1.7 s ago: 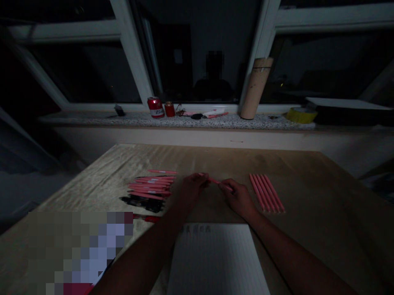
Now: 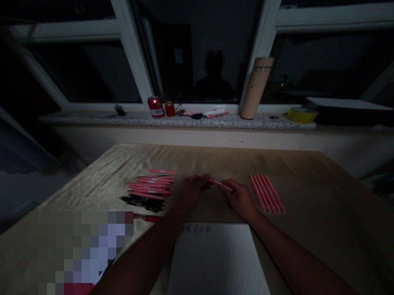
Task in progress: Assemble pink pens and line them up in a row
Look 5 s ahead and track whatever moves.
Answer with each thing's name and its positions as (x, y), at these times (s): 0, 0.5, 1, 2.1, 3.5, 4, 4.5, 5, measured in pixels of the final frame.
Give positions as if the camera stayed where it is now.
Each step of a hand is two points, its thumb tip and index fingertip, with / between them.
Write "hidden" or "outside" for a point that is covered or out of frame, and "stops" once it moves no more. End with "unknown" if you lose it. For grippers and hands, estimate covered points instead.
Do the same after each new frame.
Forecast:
pink pen: (218, 184) (218, 182) (216, 183) (218, 184) (227, 180) (225, 188) stops
left hand: (209, 176)/(211, 181) (206, 174)/(210, 178) (204, 175)/(209, 175) (206, 174)/(212, 179) (214, 181)/(215, 182) (225, 198)/(221, 194) stops
right hand: (222, 187)/(220, 188) (221, 187)/(219, 187) (221, 187)/(218, 190) (221, 188)/(217, 187) (229, 180)/(229, 182) (228, 180)/(229, 172) stops

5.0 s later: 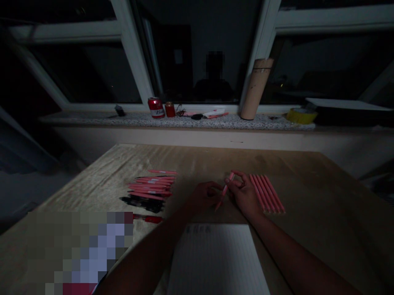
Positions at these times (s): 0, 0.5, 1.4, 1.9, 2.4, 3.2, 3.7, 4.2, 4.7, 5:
pink pen: (224, 191) (224, 191) (225, 190) (226, 185) (229, 199) (237, 219) stops
left hand: (224, 198)/(224, 192) (225, 197)/(224, 192) (224, 197)/(224, 191) (222, 193)/(222, 192) (217, 185)/(218, 192) stops
right hand: (228, 180)/(231, 172) (228, 180)/(231, 172) (228, 180)/(231, 172) (223, 185)/(224, 190) (220, 196)/(224, 204) (219, 218)/(230, 224) (220, 219)/(231, 225) (221, 220)/(231, 225) stops

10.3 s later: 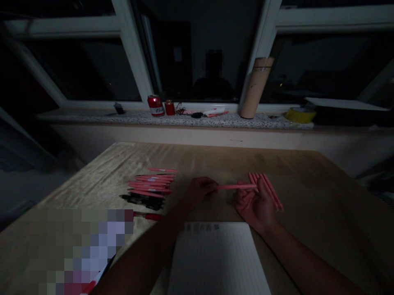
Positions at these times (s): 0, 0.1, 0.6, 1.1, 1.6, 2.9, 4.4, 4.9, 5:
pink pen: (236, 187) (236, 188) (232, 185) (223, 193) (249, 184) (278, 191) stops
left hand: (218, 186)/(217, 189) (218, 186)/(217, 189) (212, 180)/(211, 183) (210, 178)/(210, 181) (212, 178)/(214, 181) (213, 179)/(214, 184) (206, 171)/(207, 176) (167, 181)/(168, 181) (163, 187)/(164, 187)
right hand: (262, 178)/(242, 186) (261, 178)/(243, 186) (252, 179)/(238, 184) (231, 202)/(232, 205) (251, 193)/(257, 199) (282, 198)/(285, 204) (221, 200)/(224, 207) (167, 202)/(165, 200) (164, 202)/(166, 202)

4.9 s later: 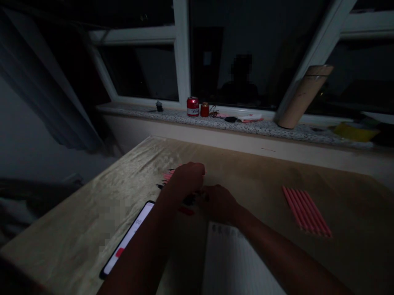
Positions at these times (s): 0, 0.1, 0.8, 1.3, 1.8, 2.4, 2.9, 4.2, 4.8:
pink pen: hidden hidden (215, 196) (255, 192) (257, 192) (263, 189) stops
left hand: (203, 178)/(202, 178) (198, 182)/(197, 183) (209, 191)/(208, 193) (252, 194)/(250, 196) (256, 189)/(251, 195) (244, 183)/(244, 186) stops
right hand: (200, 198)/(196, 195) (197, 196)/(197, 197) (219, 197)/(219, 200) (266, 187)/(263, 192) (273, 188)/(268, 189) (281, 187)/(277, 189) (281, 187)/(276, 188) (283, 187)/(274, 187) (279, 187)/(267, 188)

